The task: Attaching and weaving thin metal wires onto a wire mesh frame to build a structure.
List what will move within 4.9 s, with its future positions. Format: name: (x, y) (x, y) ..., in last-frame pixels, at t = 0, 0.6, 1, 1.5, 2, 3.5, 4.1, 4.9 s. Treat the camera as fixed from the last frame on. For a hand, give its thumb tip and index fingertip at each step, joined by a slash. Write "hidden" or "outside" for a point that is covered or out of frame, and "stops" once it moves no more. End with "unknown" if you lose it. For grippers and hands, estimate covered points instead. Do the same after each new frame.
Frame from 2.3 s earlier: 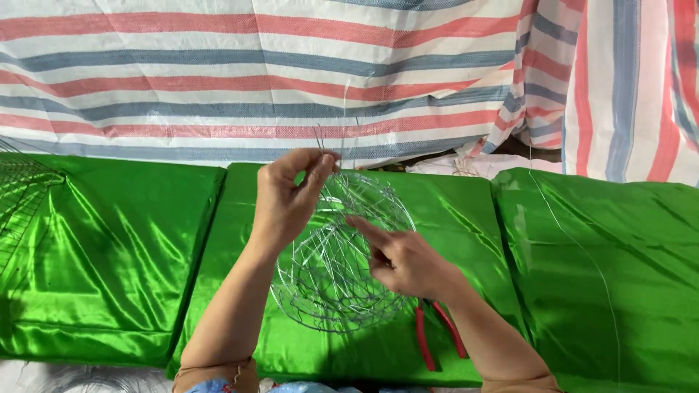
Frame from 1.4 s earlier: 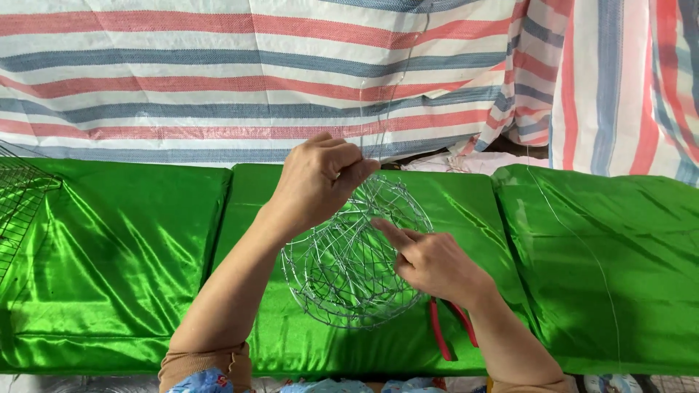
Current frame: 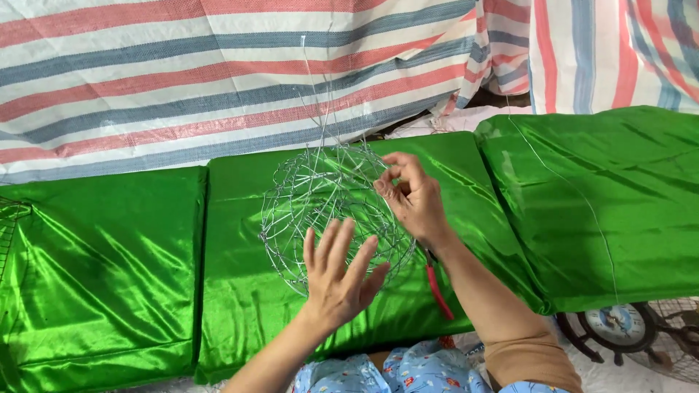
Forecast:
round woven wire mesh frame: (339, 218) (324, 208) (329, 201) (324, 200) (322, 204) (334, 208) (336, 209) (344, 210)
left hand: (389, 262)/(370, 233) (344, 219)/(333, 190) (329, 206)/(316, 175) (315, 205)/(300, 177) (310, 211)/(294, 184) (313, 179)/(308, 206) (313, 178)/(301, 163) (291, 154)/(279, 123)
right hand: (377, 185)/(383, 162) (383, 221)/(387, 207) (379, 240)/(378, 212) (363, 234)/(359, 231) (356, 233)/(351, 232) (377, 221)/(373, 198) stops

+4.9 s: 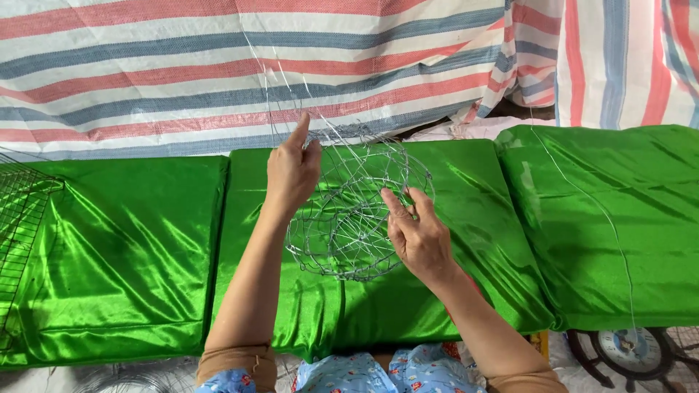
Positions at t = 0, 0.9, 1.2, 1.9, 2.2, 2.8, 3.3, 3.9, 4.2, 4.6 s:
left hand: (312, 146)/(303, 116) (285, 109)/(254, 90) (272, 111)/(273, 116) (296, 114)/(294, 107) (301, 119)/(298, 108) (299, 119)/(304, 113) (296, 120)/(296, 119) (308, 120)/(311, 123) stops
right hand: (395, 216)/(384, 194) (392, 216)/(382, 195) (391, 216)/(380, 196) (347, 155)/(342, 137) (325, 117)/(324, 108) (345, 113)/(337, 119) (354, 110)/(346, 114) (360, 101)/(354, 105) (350, 115)/(346, 116) (369, 108)/(351, 111)

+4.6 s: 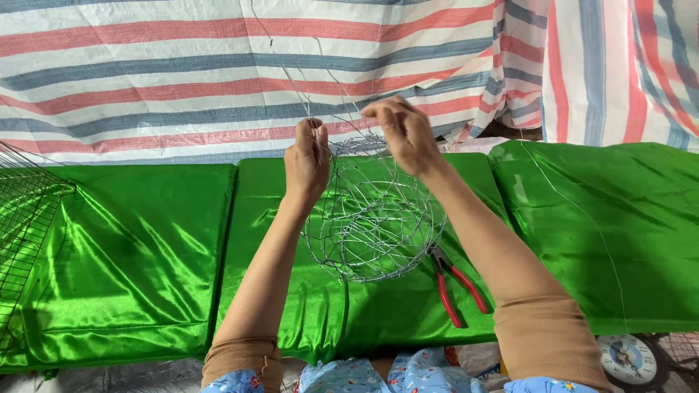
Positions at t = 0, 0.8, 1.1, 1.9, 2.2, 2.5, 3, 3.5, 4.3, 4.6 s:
round woven wire mesh frame: (374, 210) (389, 219) (425, 190) (375, 202) (370, 195) (369, 193) (375, 186) (372, 183) (363, 180) (358, 181)
left hand: (320, 128)/(322, 126) (305, 259)/(279, 236) (344, 329)/(326, 305) (355, 250)/(352, 229) (356, 250)/(347, 230) (357, 243)/(354, 239) (354, 230)/(356, 219) (354, 231)/(354, 223) (346, 232)/(345, 228) (348, 240)/(339, 236)
right hand: (380, 112)/(362, 117) (397, 164)/(409, 175) (486, 143)/(484, 156) (381, 143)/(391, 158) (373, 140)/(382, 145) (391, 148)/(393, 136) (363, 240)/(372, 224) (376, 239)/(386, 219) (369, 237)/(379, 224) (367, 233)/(371, 221)

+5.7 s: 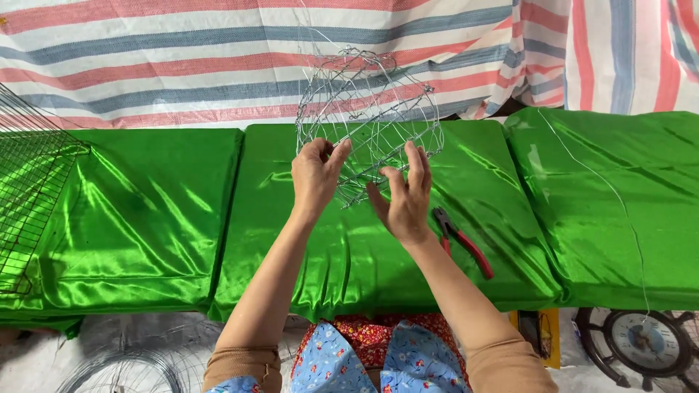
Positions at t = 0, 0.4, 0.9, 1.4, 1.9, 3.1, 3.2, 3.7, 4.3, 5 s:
round woven wire mesh frame: (368, 123) (361, 124) (356, 124) (361, 125) (362, 126) (377, 133) (378, 134) (389, 155) (392, 182) (392, 190)
left hand: (349, 145)/(336, 159) (350, 153)/(332, 158) (350, 152)/(335, 156) (357, 154)/(342, 159) (359, 157)/(341, 163) (378, 185)/(358, 180) (379, 186)/(358, 183) (374, 216)/(358, 209) (314, 191)/(301, 170) (326, 198)/(331, 192)
right hand: (364, 184)/(383, 172) (369, 173)/(380, 171) (380, 162)/(391, 164) (393, 162)/(393, 147) (391, 171)/(398, 153) (385, 171)/(386, 144) (392, 172)/(388, 147) (427, 189)/(447, 144) (431, 239)/(435, 213) (459, 210)/(468, 185)

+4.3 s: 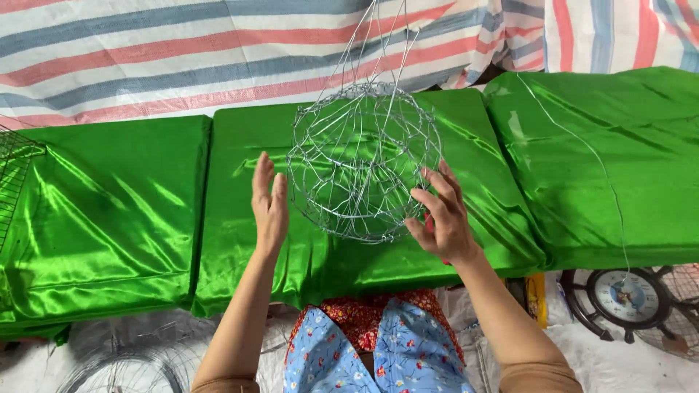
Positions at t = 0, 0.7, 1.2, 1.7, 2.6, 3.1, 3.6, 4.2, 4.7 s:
round woven wire mesh frame: (366, 163) (368, 171) (369, 175) (372, 173) (315, 122) (282, 135) (290, 130) (286, 135) (283, 115)
left hand: (285, 179)/(270, 157) (299, 185)/(306, 178) (303, 188)/(310, 183) (302, 187)/(309, 178) (246, 155)/(241, 133) (226, 166)/(225, 152) (240, 172)/(213, 159) (275, 178)/(271, 179) (279, 158)/(277, 152)
right hand: (409, 219)/(412, 192) (438, 186)/(447, 160) (443, 189)/(453, 162) (443, 193)/(452, 165) (399, 84)/(392, 68) (337, 80)/(339, 69) (350, 82)/(346, 70) (352, 93)/(349, 78) (288, 171)/(298, 161)

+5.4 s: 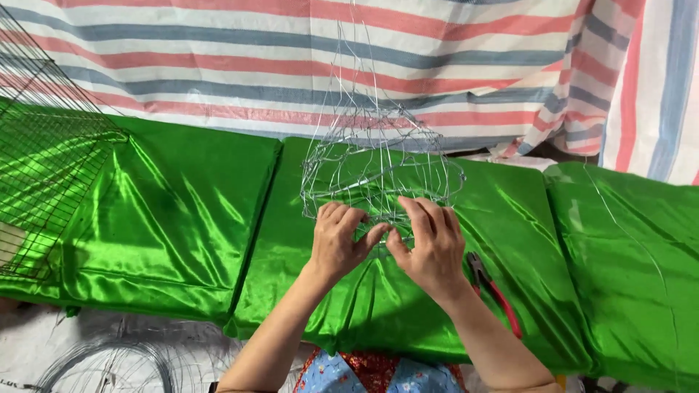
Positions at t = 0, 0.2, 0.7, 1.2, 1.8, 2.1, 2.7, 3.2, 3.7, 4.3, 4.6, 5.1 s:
round woven wire mesh frame: (380, 175) (384, 171) (397, 183) (401, 198) (410, 195) (408, 194) (411, 192) (419, 176) (427, 173) (427, 174) (426, 175) (437, 170)
left hand: (384, 224)/(367, 220) (388, 215)/(368, 213) (420, 160)/(401, 154) (411, 198)/(412, 171) (412, 215)/(399, 203) (409, 213)/(398, 204) (414, 198)/(398, 183) (375, 242)/(366, 228) (404, 246)/(389, 222) (409, 247)/(388, 216) (405, 246)/(387, 219) (408, 236)/(393, 205)
right hand: (397, 226)/(401, 198) (397, 216)/(403, 192) (434, 162)/(436, 142) (438, 142)/(434, 141) (422, 212)/(429, 187) (428, 215)/(430, 195) (435, 191)/(438, 164) (461, 166)/(474, 149) (476, 163)/(488, 148) (470, 163)/(485, 151) (469, 168)/(485, 155) (487, 160)/(506, 155)

